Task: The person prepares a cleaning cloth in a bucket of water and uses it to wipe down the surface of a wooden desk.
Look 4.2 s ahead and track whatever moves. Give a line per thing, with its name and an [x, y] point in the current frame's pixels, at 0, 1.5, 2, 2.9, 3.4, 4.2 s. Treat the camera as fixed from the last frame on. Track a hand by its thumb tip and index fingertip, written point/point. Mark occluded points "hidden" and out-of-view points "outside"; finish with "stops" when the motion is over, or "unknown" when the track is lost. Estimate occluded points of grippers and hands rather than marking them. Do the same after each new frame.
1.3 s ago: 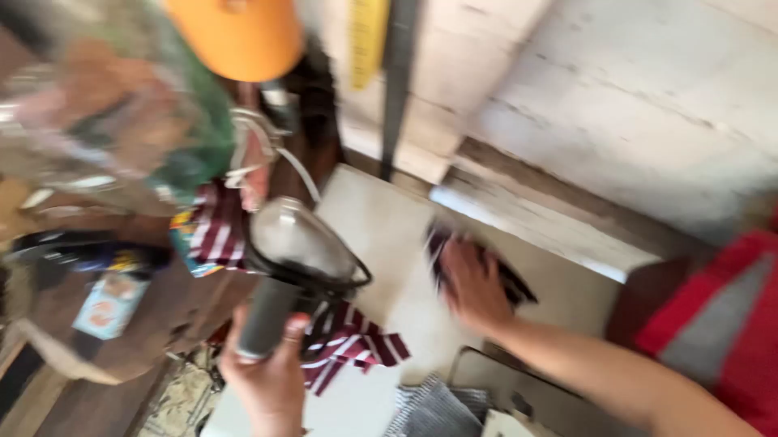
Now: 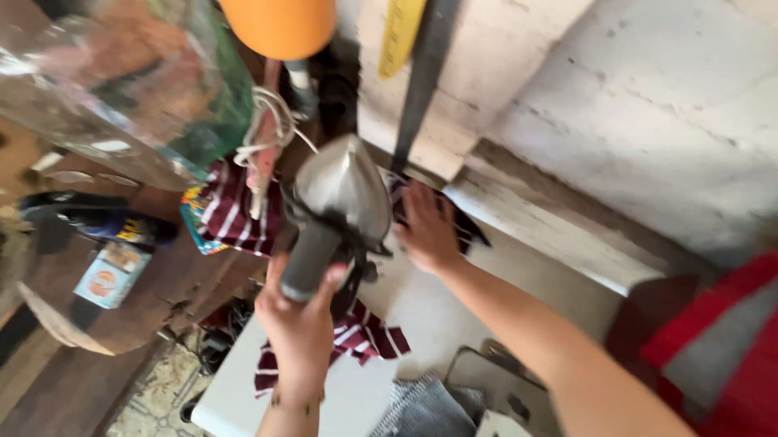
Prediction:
clothes iron with black cord: [331, 225] [402, 132] [399, 151] stops
small dark maroon striped cloth: [438, 218] [511, 250] [523, 317] [424, 294] [480, 309] outside
larger maroon striped cloth: [346, 342] [346, 342] [348, 335] [227, 362] outside outside
left hand: [345, 268]/[319, 269] [418, 167]/[390, 168] [351, 354]/[335, 292] [215, 364]/[200, 333] outside/[331, 423] outside
right hand: [391, 223]/[407, 187] [476, 269]/[481, 230] [502, 358]/[488, 313] [415, 334]/[383, 322] [469, 305]/[480, 304] outside

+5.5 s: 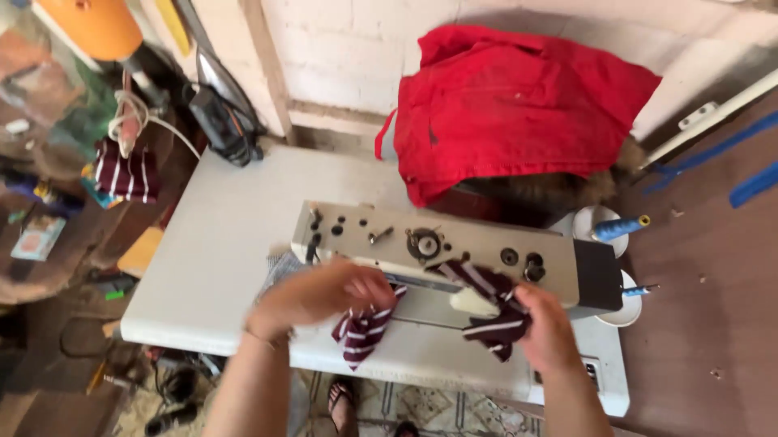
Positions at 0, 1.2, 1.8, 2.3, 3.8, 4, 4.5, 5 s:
small dark maroon striped cloth: [489, 308] [375, 219] [369, 241] [382, 212] [578, 218] [561, 216] [472, 197] [408, 181]
larger maroon striped cloth: [365, 325] [354, 313] stops
red fur-trimmed jacket bundle: [517, 112] [517, 112] [517, 112] [517, 112] [480, 123] [462, 122] [342, 121] [249, 117]
left hand: [366, 301]/[389, 296] [232, 200]/[243, 195] [229, 210]/[241, 203] [218, 216]/[230, 209] [414, 106]/[388, 100] [388, 104]/[374, 102] [266, 117]/[261, 104] [177, 131]/[114, 84]
right hand: [525, 295]/[498, 295] [368, 250]/[382, 246] [361, 211]/[371, 217] [389, 174]/[408, 187] [582, 185]/[572, 192] [559, 186]/[551, 196] [456, 169]/[460, 177] [385, 163]/[396, 173]

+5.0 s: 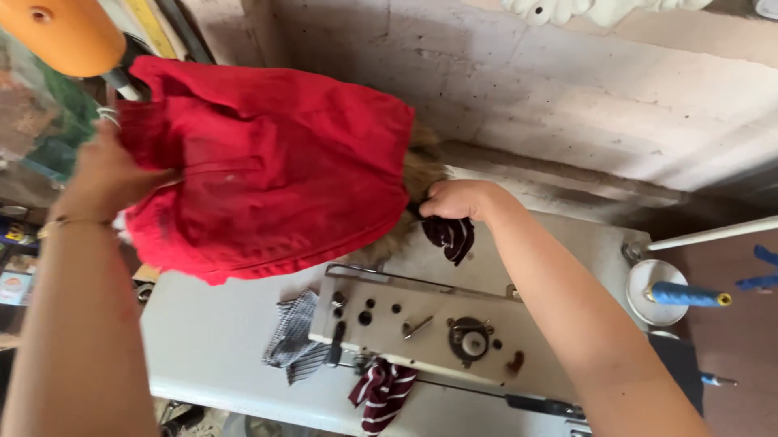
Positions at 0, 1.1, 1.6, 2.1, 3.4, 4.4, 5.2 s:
small dark maroon striped cloth: [449, 235] [433, 249] [462, 249] [448, 212] [473, 257] [439, 240] [425, 222]
red fur-trimmed jacket bundle: [267, 168] [281, 158] [281, 159] [285, 162] [297, 160] [301, 144] [339, 144]
left hand: [181, 179]/[101, 122] [424, 231]/[449, 142] [415, 210]/[412, 153] [415, 198]/[408, 153] [416, 193]/[406, 157] [418, 191]/[410, 158] [411, 196]/[402, 164]
right hand: [423, 214]/[434, 223] [415, 237]/[390, 226] [469, 237]/[465, 235] [481, 248]/[457, 248] [492, 233]/[473, 226] [396, 258]/[392, 239] [380, 238]/[374, 210]

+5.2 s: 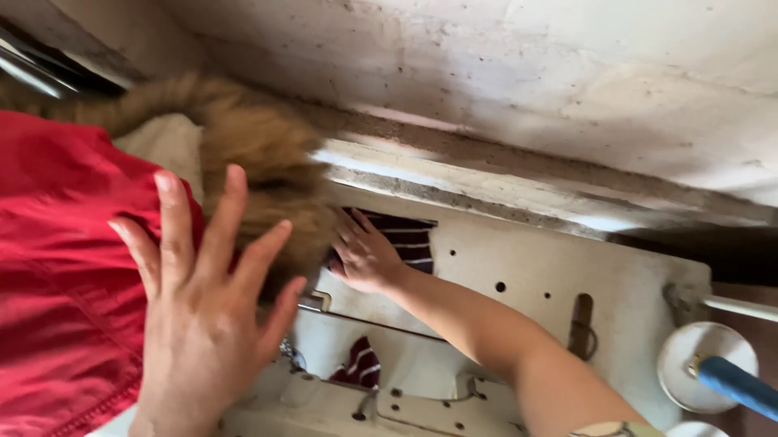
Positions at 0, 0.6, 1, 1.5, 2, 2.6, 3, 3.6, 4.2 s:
small dark maroon striped cloth: [391, 243] [508, 243] [435, 236] [624, 275] [589, 261] [646, 294] [540, 274] [462, 236] [452, 215]
red fur-trimmed jacket bundle: [91, 255] [73, 261] [230, 188] [242, 188] [250, 167] [266, 178] [246, 192] [140, 254] [122, 272]
left hand: [301, 286]/[284, 233] [305, 285]/[291, 231] [276, 284]/[267, 232] [292, 280]/[280, 233] [298, 287]/[296, 242] [292, 293]/[284, 240] [291, 299]/[281, 242] [298, 302]/[284, 253] [299, 301]/[288, 258]
right hand: [328, 267]/[324, 225] [454, 221]/[459, 223] [400, 247]/[410, 209] [631, 238]/[673, 250] [550, 234]/[591, 230] [652, 244]/[678, 268] [503, 292]/[498, 247] [428, 241]/[425, 202] [425, 218]/[407, 183]

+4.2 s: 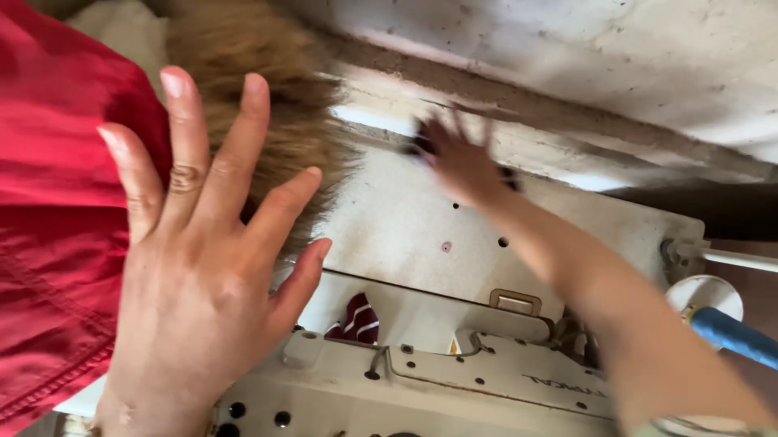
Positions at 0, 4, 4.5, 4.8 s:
small dark maroon striped cloth: [459, 158] [625, 255] [625, 278] [640, 279]
right hand: [430, 161]/[411, 121] [649, 216]/[663, 224] [624, 235]/[628, 232] [605, 278]/[607, 275]

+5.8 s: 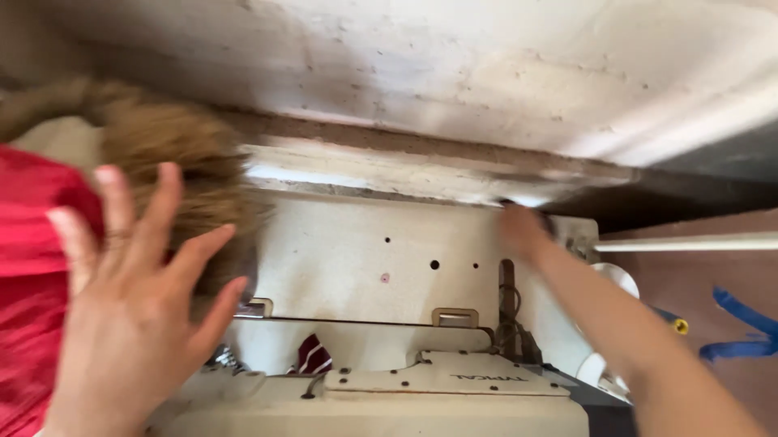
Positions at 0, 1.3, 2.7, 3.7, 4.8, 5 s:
small dark maroon striped cloth: [529, 218] [282, 243] [672, 316] [295, 256] [180, 202] [43, 364]
red fur-trimmed jacket bundle: [79, 231] [171, 192] [485, 170] [526, 169] stops
left hand: [240, 280]/[222, 228] outside [381, 261]/[351, 177] [132, 319]/[126, 300] outside outside
right hand: [506, 220]/[507, 221] [237, 197]/[240, 216] [672, 257]/[684, 238] [297, 282]/[276, 258] [181, 228]/[176, 225] [59, 362]/[52, 364]

